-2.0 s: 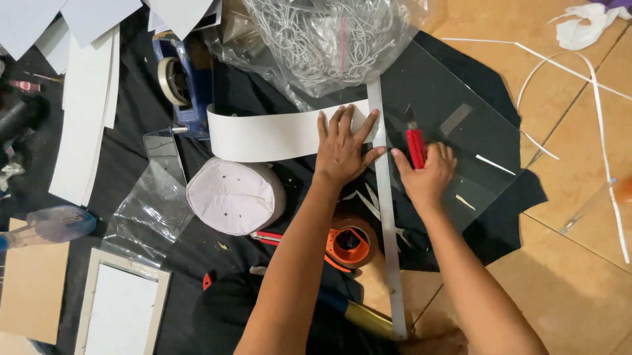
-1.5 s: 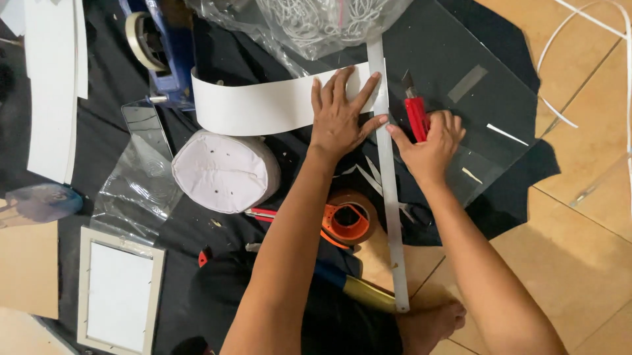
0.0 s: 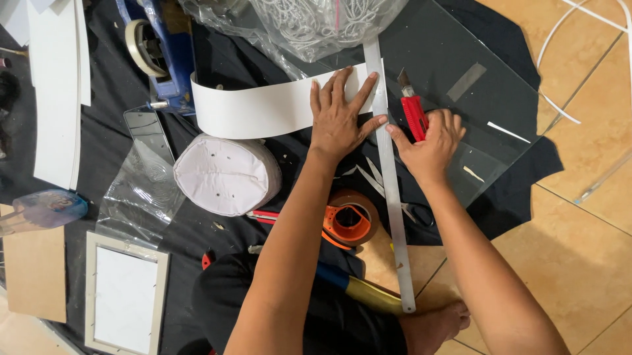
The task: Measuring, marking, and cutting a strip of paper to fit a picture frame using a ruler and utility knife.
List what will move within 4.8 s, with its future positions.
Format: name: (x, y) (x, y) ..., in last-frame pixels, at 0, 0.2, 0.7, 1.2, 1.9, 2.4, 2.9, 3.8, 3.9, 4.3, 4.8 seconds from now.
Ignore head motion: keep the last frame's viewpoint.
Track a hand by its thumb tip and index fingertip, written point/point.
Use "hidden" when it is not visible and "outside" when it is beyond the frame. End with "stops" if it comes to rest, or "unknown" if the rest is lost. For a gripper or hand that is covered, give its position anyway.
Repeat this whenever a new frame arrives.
white paper strip: (278, 109) (278, 109) (278, 110) (274, 106) (275, 107) (275, 104) (280, 104) (162, 252) (158, 275) (220, 309) (300, 281)
long steel ruler: (389, 173) (389, 171) (388, 171) (388, 169) (388, 172) (387, 168) (393, 176) (401, 164) stops
red utility knife: (415, 116) (414, 115) (414, 113) (396, 94) (391, 108) (397, 144) (434, 126) (432, 125) (432, 126) (420, 157) (420, 157)
left hand: (386, 118)/(374, 75) (388, 118)/(375, 75) (382, 117)/(374, 74) (383, 115)/(375, 73) (382, 116)/(375, 73) (381, 114)/(375, 72) (371, 126)/(371, 71) (128, 270)/(160, 265) (120, 294)/(142, 289) (156, 341)/(155, 306) outside
right hand: (386, 126)/(423, 127) (386, 125)/(424, 126) (403, 119)/(422, 113) (396, 106)/(400, 72) (393, 126)/(393, 94) (401, 163)/(400, 132) (395, 139)/(416, 122) (413, 140)/(414, 123) (414, 137)/(415, 125) (269, 298)/(267, 272) (304, 276)/(307, 262)

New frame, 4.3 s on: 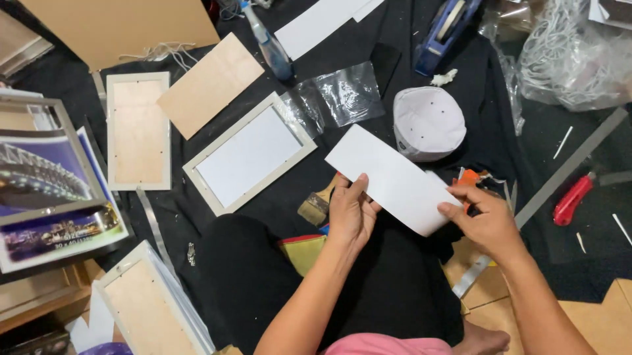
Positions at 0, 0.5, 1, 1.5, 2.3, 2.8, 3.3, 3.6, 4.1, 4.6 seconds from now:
white paper strip: (407, 190) (445, 219) (442, 223) (412, 211) (332, 190) (292, 197) (307, 181) (283, 166) (298, 176) (416, 211)
left hand: (364, 176)/(358, 159) (339, 236)/(335, 225) (334, 219)/(339, 215) (319, 224)/(325, 216) (228, 162)/(211, 156) (254, 171)/(251, 167) (271, 149)/(275, 146) (242, 134)/(265, 129) (267, 139)/(269, 134) (344, 143)/(339, 124)
right hand: (444, 206)/(448, 191) (464, 213)/(463, 208) (462, 211)/(459, 203) (437, 191)/(431, 185) (330, 181)/(325, 166) (291, 189)/(296, 182) (297, 159)/(288, 166) (264, 173)/(286, 148) (292, 160)/(310, 151) (428, 214)/(415, 202)

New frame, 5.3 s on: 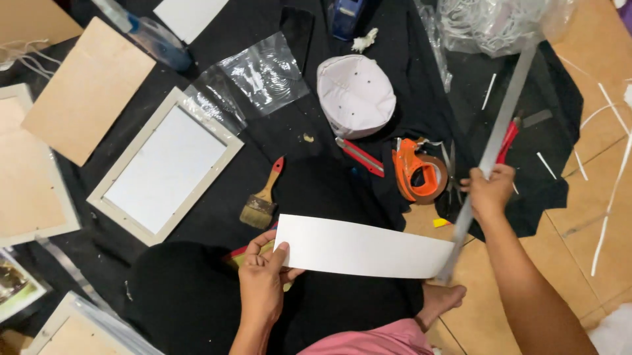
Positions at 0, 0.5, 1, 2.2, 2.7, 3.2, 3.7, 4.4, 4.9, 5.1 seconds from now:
white paper strip: (367, 250) (328, 275) (323, 274) (331, 274) (323, 271) (281, 288) (263, 309) (265, 305) (265, 300) (268, 300)
long steel ruler: (489, 160) (451, 205) (395, 274) (388, 282) (377, 280) (332, 286) (301, 308) (296, 284) (292, 281) (297, 284)
pen with blue end: hidden hidden hidden hidden hidden hidden (294, 285) (287, 252) (284, 251) (292, 253)
left hand: (283, 243)/(276, 235) (256, 285)/(267, 270) (246, 285)/(261, 269) (247, 285)/(248, 278) (237, 289)/(240, 279) outside/(177, 342) outside outside outside outside

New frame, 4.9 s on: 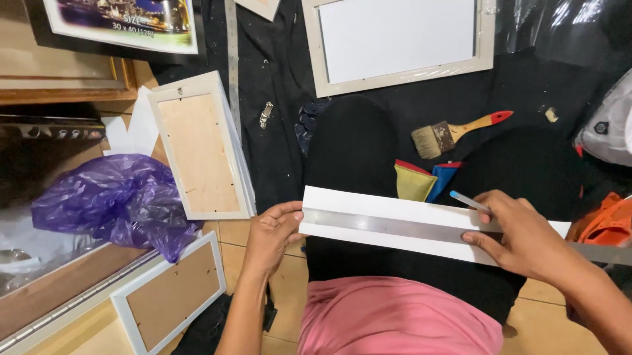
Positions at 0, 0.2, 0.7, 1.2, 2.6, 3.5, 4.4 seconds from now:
long steel ruler: (489, 240) (487, 245) (487, 249) (491, 257) (486, 255) (493, 254) (493, 255)
pen with blue end: (472, 203) (474, 210) (460, 249) (525, 233) (436, 268) (445, 250) (439, 241)
left hand: (301, 214)/(304, 204) (302, 216)/(305, 207) (299, 218)/(301, 207) (295, 219)/(289, 203) (309, 216)/(309, 212) stops
right hand: (465, 237)/(484, 227) (466, 244)/(485, 236) (461, 255)/(475, 254) (501, 238)/(488, 235) (407, 244)/(405, 243) (411, 231)/(411, 232) (409, 229)/(406, 228)

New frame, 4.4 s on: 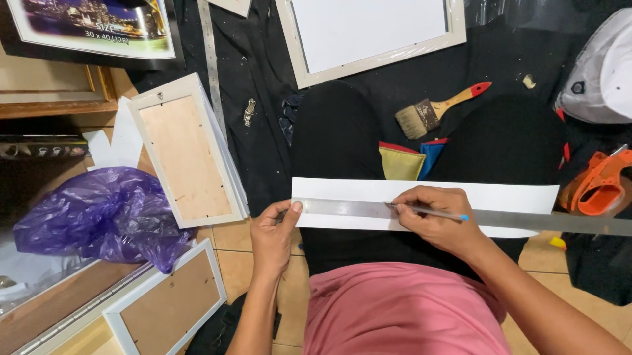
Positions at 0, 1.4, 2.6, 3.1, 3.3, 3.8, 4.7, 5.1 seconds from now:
white paper strip: (425, 206) (423, 210) (483, 188) (593, 106) outside outside outside outside
long steel ruler: (484, 218) (490, 224) outside (582, 273) (579, 277) (580, 304) outside outside
pen with blue end: (430, 211) (418, 242) outside (590, 254) (586, 260) (594, 272) outside outside
left hand: (301, 203)/(299, 201) (375, 265)/(372, 221) (405, 204)/(400, 196) (503, 134)/(484, 136) (536, 137)/(515, 136) outside outside outside
right hand: (398, 203)/(395, 203) (380, 259)/(383, 257) outside (589, 258)/(609, 261) (583, 264)/(598, 266) (602, 264)/(621, 279) outside outside

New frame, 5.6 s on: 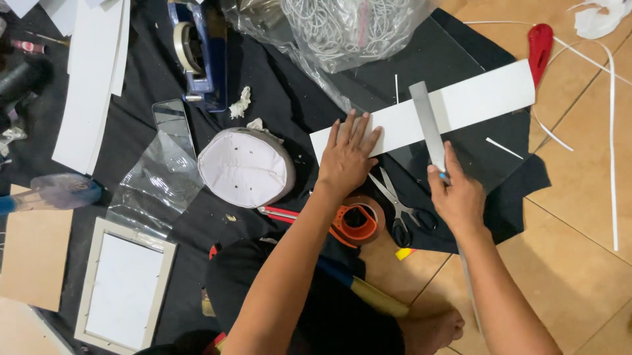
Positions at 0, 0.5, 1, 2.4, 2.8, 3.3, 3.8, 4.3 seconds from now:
long steel ruler: (447, 197) (417, 201) (423, 209) (418, 209) (418, 209) (427, 207) stops
red utility knife: (539, 51) (539, 51) (539, 51) hidden (453, 196) (425, 197) stops
pen with blue end: (444, 177) (432, 162) (530, 159) stops
left hand: (377, 162)/(377, 126) (375, 166)/(365, 125) (364, 214)/(351, 171) (363, 190)/(359, 176) (372, 167)/(370, 138) (385, 160)/(382, 129) (382, 146)/(376, 121) (397, 148)/(380, 117)
right hand: (433, 169)/(447, 144) (429, 157)/(451, 134) (419, 225)/(438, 209) unknown

